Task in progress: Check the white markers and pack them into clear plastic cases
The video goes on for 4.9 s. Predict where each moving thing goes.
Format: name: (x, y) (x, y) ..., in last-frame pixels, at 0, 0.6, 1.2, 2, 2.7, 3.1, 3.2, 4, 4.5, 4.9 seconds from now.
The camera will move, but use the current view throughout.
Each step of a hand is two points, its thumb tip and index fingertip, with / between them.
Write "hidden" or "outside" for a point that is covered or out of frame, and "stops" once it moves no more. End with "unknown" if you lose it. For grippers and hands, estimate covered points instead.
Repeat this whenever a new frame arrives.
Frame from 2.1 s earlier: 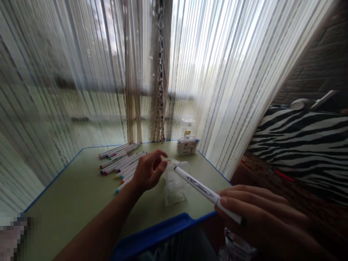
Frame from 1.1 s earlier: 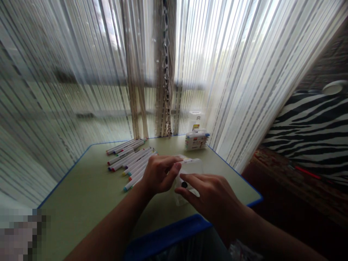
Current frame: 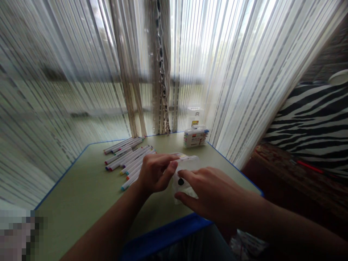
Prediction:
white marker with green ends: hidden hidden (153, 164) (165, 146) (168, 138) (169, 140) (169, 140) (169, 141) (170, 140) (171, 144)
left hand: (177, 164)/(184, 162) (163, 153)/(171, 151) (159, 163)/(154, 166) (169, 148)/(169, 144) (159, 141)/(161, 140) (164, 143)/(161, 143) (164, 143)/(161, 143) (165, 144)/(162, 142) (164, 144)/(164, 140) (165, 143)/(164, 144)
right hand: (178, 196)/(184, 187) (197, 130)/(199, 145) (178, 139)/(177, 147) (176, 143)/(171, 136) (182, 133)/(182, 134) (177, 140)/(177, 138) (178, 139)/(177, 139) (178, 141)/(178, 138) (178, 142)/(179, 138) (179, 138)/(180, 141)

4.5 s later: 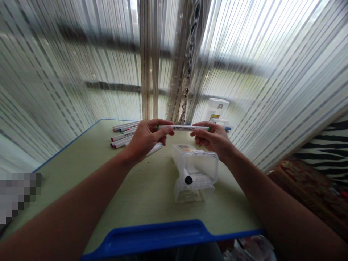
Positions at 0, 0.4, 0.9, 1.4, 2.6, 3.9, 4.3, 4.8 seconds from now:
left hand: (175, 130)/(175, 126) (176, 129)/(175, 131) (177, 132)/(175, 126) (173, 128)/(175, 125) (172, 128)/(173, 127) (169, 126)/(171, 124) (175, 132)/(172, 130) (173, 128)/(173, 128)
right hand: (193, 131)/(193, 128) (194, 127)/(195, 132) (195, 129)/(195, 127) (197, 126)/(194, 126) (197, 125)/(194, 127) (206, 122)/(197, 122) (194, 131)/(193, 129) (197, 126)/(195, 129)

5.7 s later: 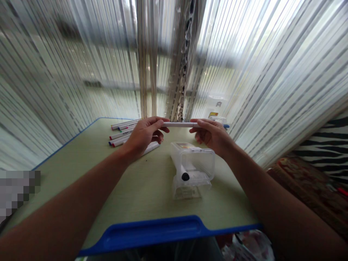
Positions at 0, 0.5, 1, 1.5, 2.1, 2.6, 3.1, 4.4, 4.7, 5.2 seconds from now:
left hand: (166, 123)/(170, 123) (160, 121)/(169, 121) (165, 123)/(169, 126) (173, 129)/(170, 129) (170, 127)/(171, 127) (172, 128)/(171, 127) (166, 124)/(169, 123) (172, 128)/(170, 130) (173, 129)/(170, 130) (170, 126)/(170, 126)
right hand: (197, 121)/(191, 122) (202, 119)/(192, 119) (197, 121)/(192, 121) (191, 129)/(191, 128) (192, 127)/(192, 127) (194, 125)/(192, 125) (199, 121)/(193, 121) (194, 125)/(192, 125) (191, 128)/(192, 129) (195, 123)/(193, 125)

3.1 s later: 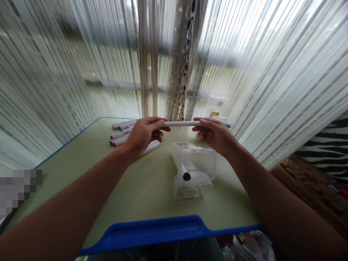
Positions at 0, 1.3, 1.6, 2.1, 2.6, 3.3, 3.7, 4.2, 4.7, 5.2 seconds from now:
left hand: (167, 124)/(170, 123) (173, 127)/(171, 130) (174, 129)/(171, 130) (171, 126)/(170, 125) (166, 122)/(170, 123) (167, 121)/(171, 121) (174, 129)/(170, 127) (176, 131)/(171, 129) (172, 126)/(171, 125) (167, 122)/(171, 123)
right hand: (200, 121)/(194, 120) (195, 125)/(193, 125) (192, 128)/(192, 128) (196, 122)/(193, 124) (202, 121)/(194, 120) (202, 123)/(195, 120) (194, 126)/(192, 125) (191, 129)/(193, 129) (197, 123)/(195, 123) (203, 122)/(196, 120)

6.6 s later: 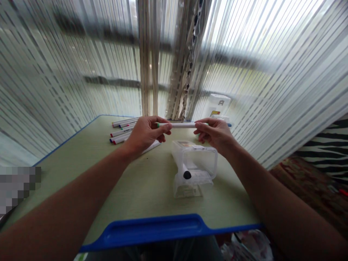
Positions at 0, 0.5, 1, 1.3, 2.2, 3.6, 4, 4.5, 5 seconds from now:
left hand: (175, 126)/(172, 126) (176, 127)/(172, 128) (171, 122)/(171, 125) (166, 119)/(171, 122) (171, 126)/(170, 129) (173, 125)/(170, 124) (168, 118)/(170, 123) (160, 118)/(168, 120) (163, 120)/(168, 121)
right hand: (196, 124)/(197, 125) (194, 128)/(196, 127) (198, 122)/(195, 122) (202, 120)/(196, 119) (198, 122)/(197, 123) (197, 124)/(196, 124) (200, 120)/(196, 120) (203, 119)/(197, 119) (200, 121)/(196, 120)

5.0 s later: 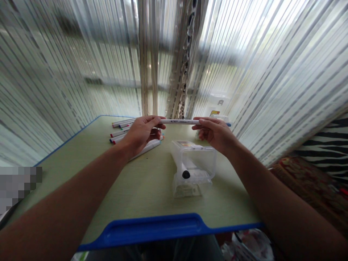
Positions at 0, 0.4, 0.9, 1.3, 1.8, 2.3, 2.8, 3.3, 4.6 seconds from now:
white marker with green ends: (180, 121) (181, 122) (180, 121) (178, 121) (179, 122) (186, 128) (186, 129) (181, 126) (189, 133)
left hand: (161, 120)/(166, 121) (168, 124)/(168, 121) (168, 122)/(168, 119) (168, 118)/(168, 116) (175, 121)/(175, 112) (187, 134)/(188, 122) (189, 135)/(189, 126) (188, 129)/(177, 126) (192, 141)/(190, 131)
right hand: (198, 121)/(194, 120) (196, 124)/(194, 121) (194, 126)/(194, 123) (190, 130)/(190, 127) (187, 135)/(187, 131) (185, 137)/(186, 131) (185, 138)/(185, 133) (183, 139)/(187, 134) (184, 137)/(181, 132)

